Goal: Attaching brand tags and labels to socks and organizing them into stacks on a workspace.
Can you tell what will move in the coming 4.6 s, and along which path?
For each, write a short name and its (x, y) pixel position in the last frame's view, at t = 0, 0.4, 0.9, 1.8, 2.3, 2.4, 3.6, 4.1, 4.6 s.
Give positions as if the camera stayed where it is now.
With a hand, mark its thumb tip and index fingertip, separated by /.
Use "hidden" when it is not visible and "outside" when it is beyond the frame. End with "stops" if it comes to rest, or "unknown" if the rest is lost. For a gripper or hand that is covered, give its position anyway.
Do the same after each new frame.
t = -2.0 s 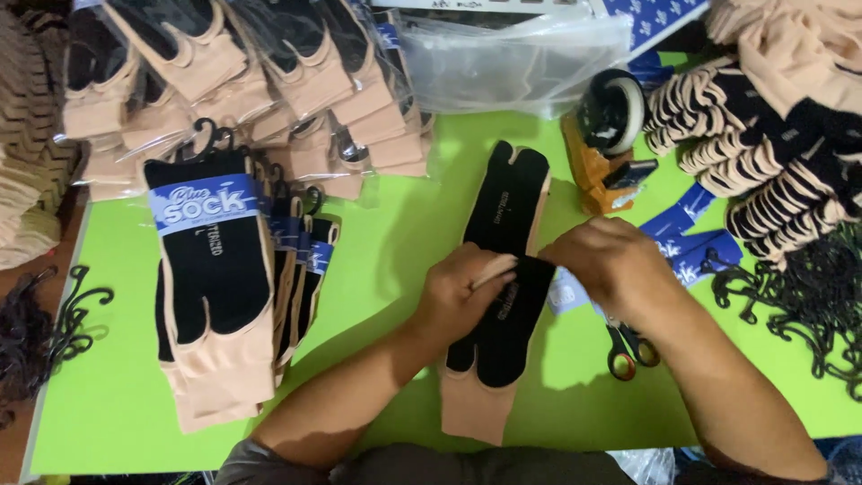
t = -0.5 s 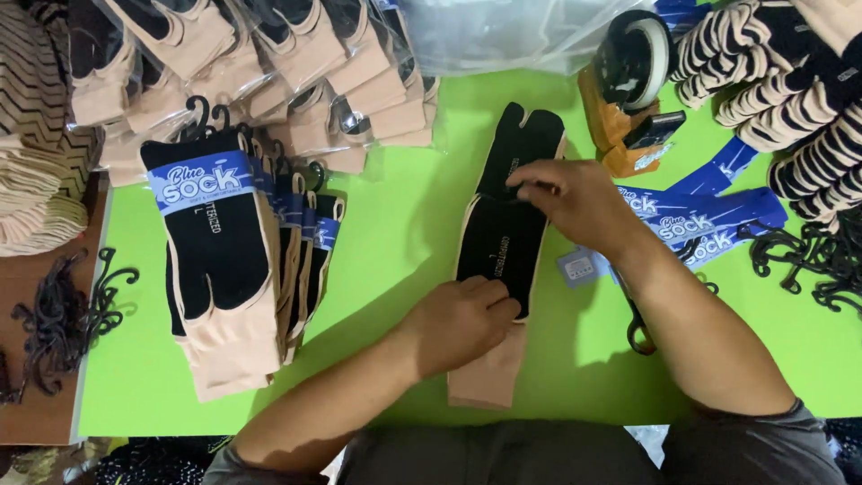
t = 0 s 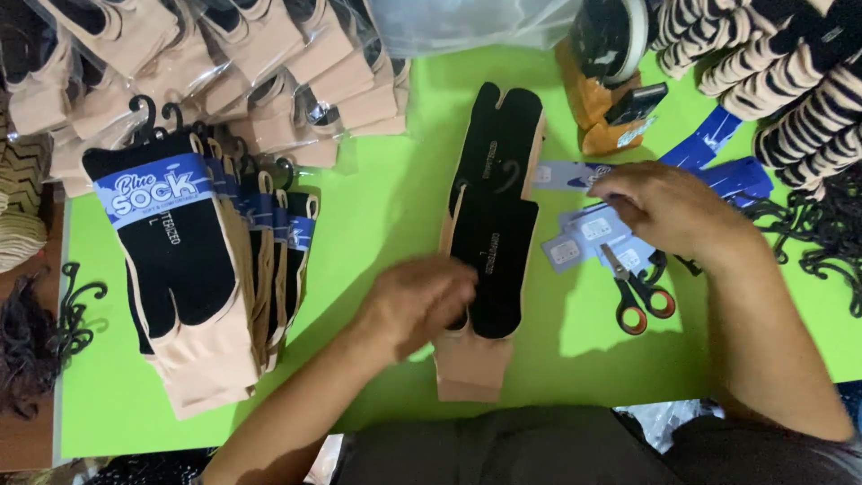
black and beige split-toe sock pair: (485, 290) (486, 296) (481, 291) (506, 220) (494, 241) (494, 238) (490, 237) (491, 238) (479, 244)
blue paper sock label: hidden (626, 205) (510, 243) (497, 189) (480, 286) (481, 285) (494, 283) (491, 281) (471, 271)
black plastic hanger hook: (508, 176) (508, 176) (508, 176) (539, 288) (493, 338) (492, 337) (486, 344) (487, 341) (494, 337)
left hand: (468, 292)/(471, 283) (511, 284)/(515, 234) (430, 220)/(445, 212) (453, 213)/(471, 189) (473, 303)/(474, 275) (474, 303)/(476, 274) (481, 298)/(490, 273) (483, 294)/(489, 268) (376, 222)/(474, 240)
right hand: (614, 208)/(589, 197) (631, 204)/(618, 177) (561, 253)/(550, 231) (524, 222)/(524, 215) (568, 272)/(546, 270) (547, 269)/(526, 273) (658, 90)/(644, 87) (535, 260)/(514, 208) (542, 276)/(491, 264)

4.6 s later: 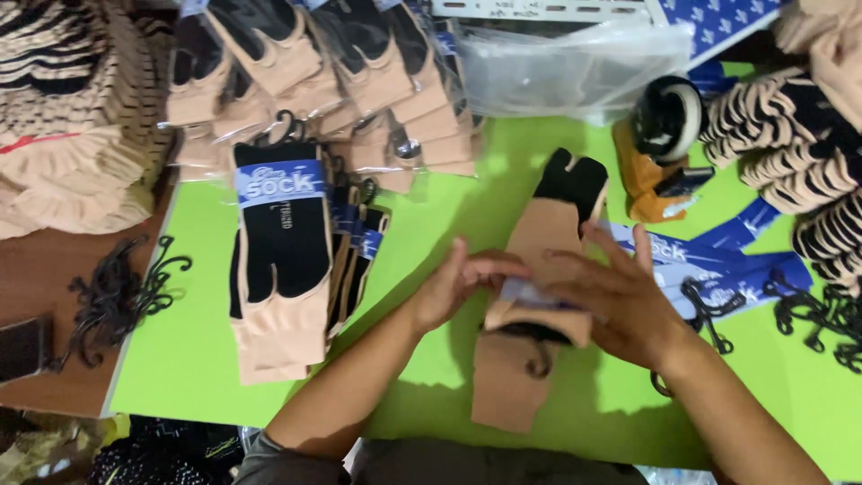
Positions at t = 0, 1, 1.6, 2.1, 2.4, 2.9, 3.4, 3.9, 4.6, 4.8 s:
black and beige split-toe sock pair: (541, 269) (360, 275) (364, 263) stops
black and beige split-toe sock pair: (509, 377) (528, 290) (537, 285) (516, 315) (518, 321) (507, 325) (520, 317) (516, 323) (524, 324) (522, 326)
blue paper sock label: (531, 292) (369, 234) (374, 223) stops
black plastic hanger hook: (540, 358) (377, 187) (388, 175) stops
black plastic hanger hook: hidden hidden hidden hidden hidden (799, 298) (613, 296) (583, 212) (535, 241) (556, 247)
left hand: (452, 238)/(530, 271) (397, 283)/(399, 243) (494, 251)/(514, 259) (557, 289)/(570, 247) (561, 300)/(571, 259) (497, 260)/(487, 235) (609, 309)/(607, 302) (532, 248)/(512, 237) (563, 275)/(536, 277) (547, 262)/(528, 261)
right hand: (586, 316)/(544, 294) (584, 169)/(578, 151) (616, 272)/(595, 265) (509, 348)/(506, 343) (571, 378)/(562, 369) (799, 296)/(804, 293) (627, 297)/(621, 278) (578, 222)/(578, 223) (545, 242)/(535, 243) (589, 240)/(573, 245)

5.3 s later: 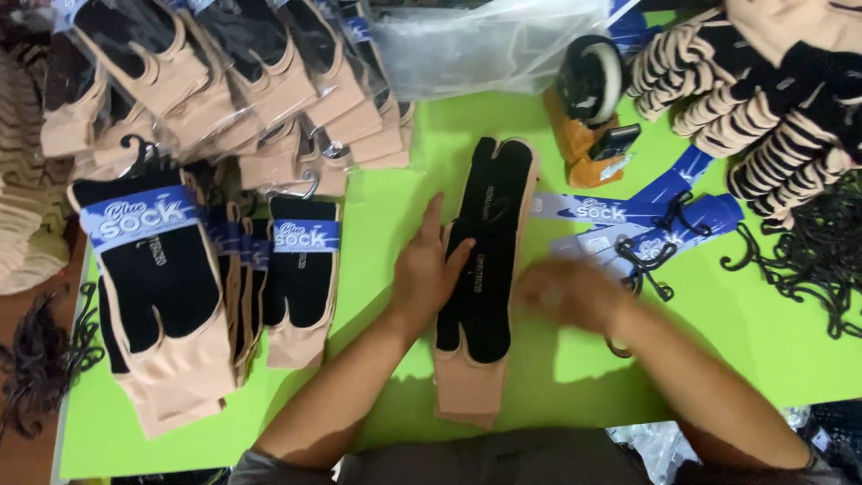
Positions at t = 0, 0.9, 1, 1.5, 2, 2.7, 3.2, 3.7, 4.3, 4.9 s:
black and beige split-toe sock pair: (477, 313) (472, 320) (472, 320) (474, 311) (481, 238) (472, 245) stops
blue paper sock label: (601, 210) (495, 303) (488, 269) (483, 254) (478, 217) (473, 293) (474, 292) (475, 292) (476, 293) (450, 251)
black plastic hanger hook: (496, 213) (496, 213) (496, 213) (488, 203) (510, 310) (486, 347) (478, 342) (483, 344) (485, 345) (413, 276)
left hand: (466, 241)/(434, 198) (462, 301)/(465, 281) (431, 263)/(422, 225) (459, 260)/(448, 257) (439, 249)/(446, 221) (454, 308)/(455, 279) (461, 306)/(474, 286) (468, 307)/(471, 282) (468, 306)/(471, 282) (429, 292)/(411, 222)
right hand: (533, 304)/(517, 301) (536, 329)/(517, 298) (541, 283)/(529, 254) (504, 266)/(508, 216) (516, 250)/(513, 247) (479, 285)/(467, 278) (485, 315)/(475, 279) (627, 108)/(616, 117) (507, 288)/(479, 229) (490, 254)/(489, 234)

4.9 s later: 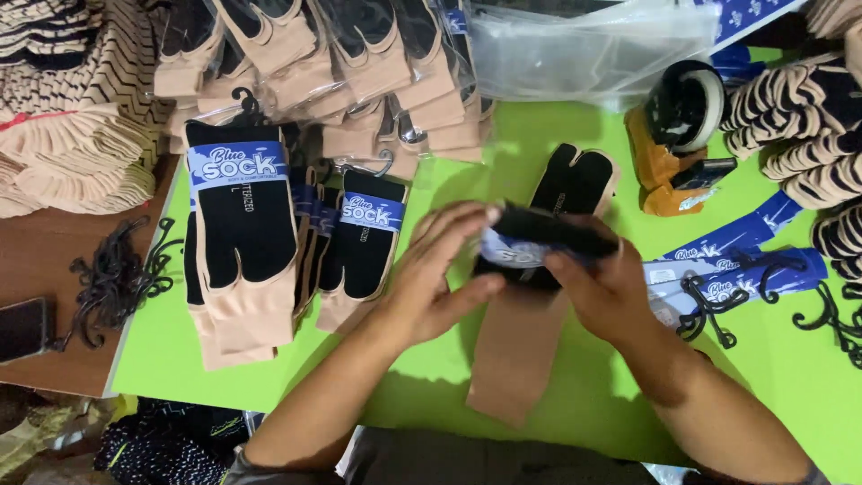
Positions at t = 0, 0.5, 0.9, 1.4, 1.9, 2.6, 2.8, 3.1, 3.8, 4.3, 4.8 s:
black and beige split-toe sock pair: (541, 245) (342, 260) (354, 257) stops
black and beige split-toe sock pair: (525, 317) (535, 286) (536, 280) (550, 283) (542, 314) (541, 327) (542, 326) (544, 326) (550, 343) (551, 349) (548, 351)
blue paper sock label: (519, 252) (356, 204) (368, 202) stops
black plastic hanger hook: (471, 275) (425, 209) (387, 156) stops
black plastic hanger hook: (777, 273) (777, 273) (777, 273) (777, 273) (777, 273) (773, 259) (781, 254) (735, 237) (565, 265) (573, 281) (574, 284)
left hand: (498, 286)/(492, 216) (424, 249)/(422, 206) (571, 318)/(572, 268) (527, 225)/(539, 212) (571, 292)/(581, 245) (580, 305)/(597, 270) (579, 302)/(593, 260) (607, 283)/(613, 246) (588, 298)/(550, 292) (585, 296)/(568, 297) (579, 297)/(566, 286)
right hand: (558, 263)/(560, 242) (586, 168)/(601, 143) (575, 148)/(580, 127) (581, 301)/(564, 281) (545, 388)/(529, 369) (763, 257)/(779, 253) (764, 260)/(778, 249) (700, 242)/(748, 203) (564, 263)/(557, 260) (587, 277)/(555, 280) (591, 276)/(572, 279)

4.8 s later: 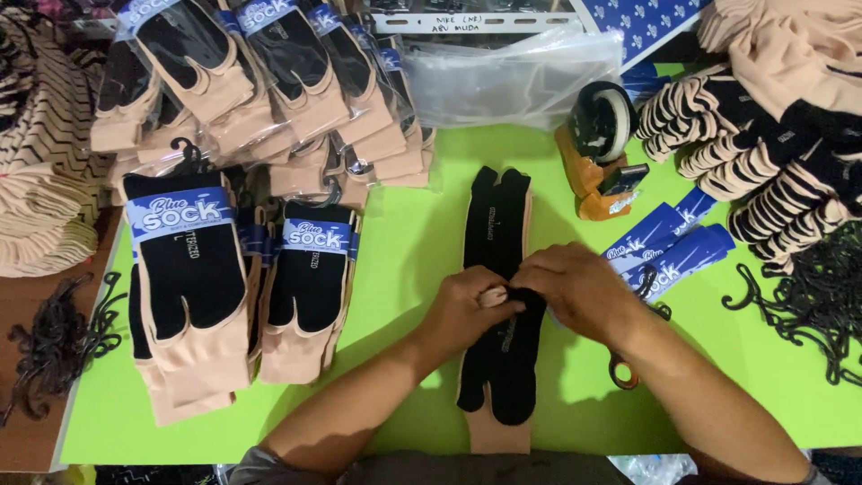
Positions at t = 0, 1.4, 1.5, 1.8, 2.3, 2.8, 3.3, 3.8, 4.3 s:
black and beige split-toe sock pair: (501, 358) (487, 324) (487, 324) (487, 324) (487, 324) (488, 327) (488, 291) (473, 292) (466, 288)
blue paper sock label: hidden (526, 254) (517, 253) (511, 276) (510, 281) (492, 277) (483, 255) (481, 308) (483, 311)
blue paper sock label: hidden hidden hidden (542, 262) (613, 251) stops
black plastic hanger hook: (516, 291) hidden hidden (505, 227) (505, 227) (504, 230) (498, 293) (490, 365) (491, 364)
left hand: (522, 303)/(510, 294) (479, 257)/(471, 230) (443, 249)/(426, 215) (451, 277)/(450, 250) (432, 263)/(457, 260) (465, 277)/(454, 269) (467, 259)/(462, 225) (466, 324)/(476, 307) (473, 327)/(475, 302)
right hand: (531, 282)/(513, 287) (547, 273)/(534, 234) (567, 266)/(556, 226) (568, 268)/(555, 260) (560, 293)/(535, 260) (517, 286)/(520, 262) (516, 266)/(523, 231) (540, 325)/(517, 317) (502, 313)/(495, 287)

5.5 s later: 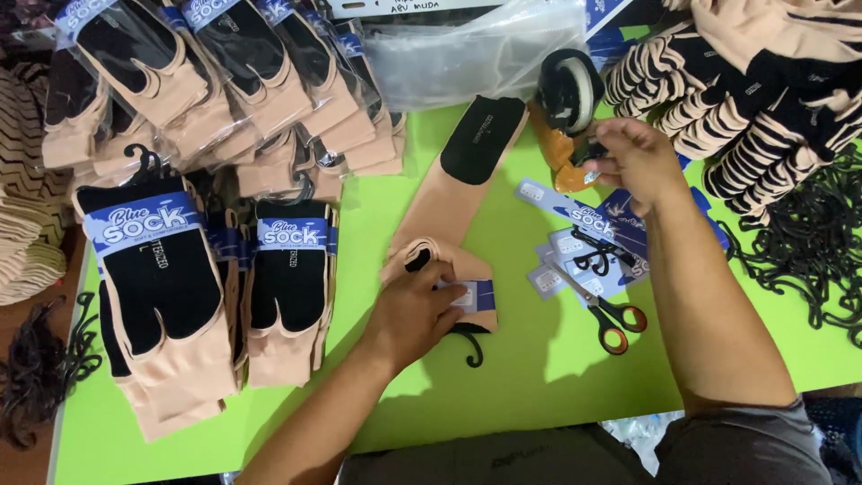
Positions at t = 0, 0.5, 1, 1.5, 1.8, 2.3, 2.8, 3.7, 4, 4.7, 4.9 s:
black and beige split-toe sock pair: (447, 276) (446, 275) (450, 274) (451, 273) (443, 274) (462, 280) (290, 274) (272, 282) stops
black and beige split-toe sock pair: (454, 191) (454, 191) (454, 191) (454, 191) (454, 191) (454, 191) (456, 191) (465, 247) (461, 278) (460, 288) (463, 290)
blue paper sock label: (469, 296) (469, 295) (472, 295) (475, 292) (470, 294) (463, 282) (290, 224) (273, 229) stops
black plastic hanger hook: (473, 349) (473, 348) (474, 347) (476, 344) (477, 346) (481, 342) (407, 278) (285, 171) stops
left hand: (459, 311)/(462, 292) (457, 308)/(457, 293) (458, 311)/(460, 292) (460, 305)/(459, 289) (460, 307)/(460, 288) (438, 276)/(456, 264) (282, 268)/(235, 209) (468, 244)/(451, 216) (435, 224)/(442, 219) (487, 260)/(489, 226) (473, 251)/(470, 211)
right hand: (602, 130)/(595, 130) (605, 165)/(599, 165) (602, 150)/(608, 158) (547, 238)/(533, 242) (470, 292)/(492, 294) (480, 293)/(468, 281) (459, 213)/(432, 201) (481, 142)/(476, 100) (479, 309)/(475, 289) (453, 357)/(461, 355) (493, 291)/(480, 291)

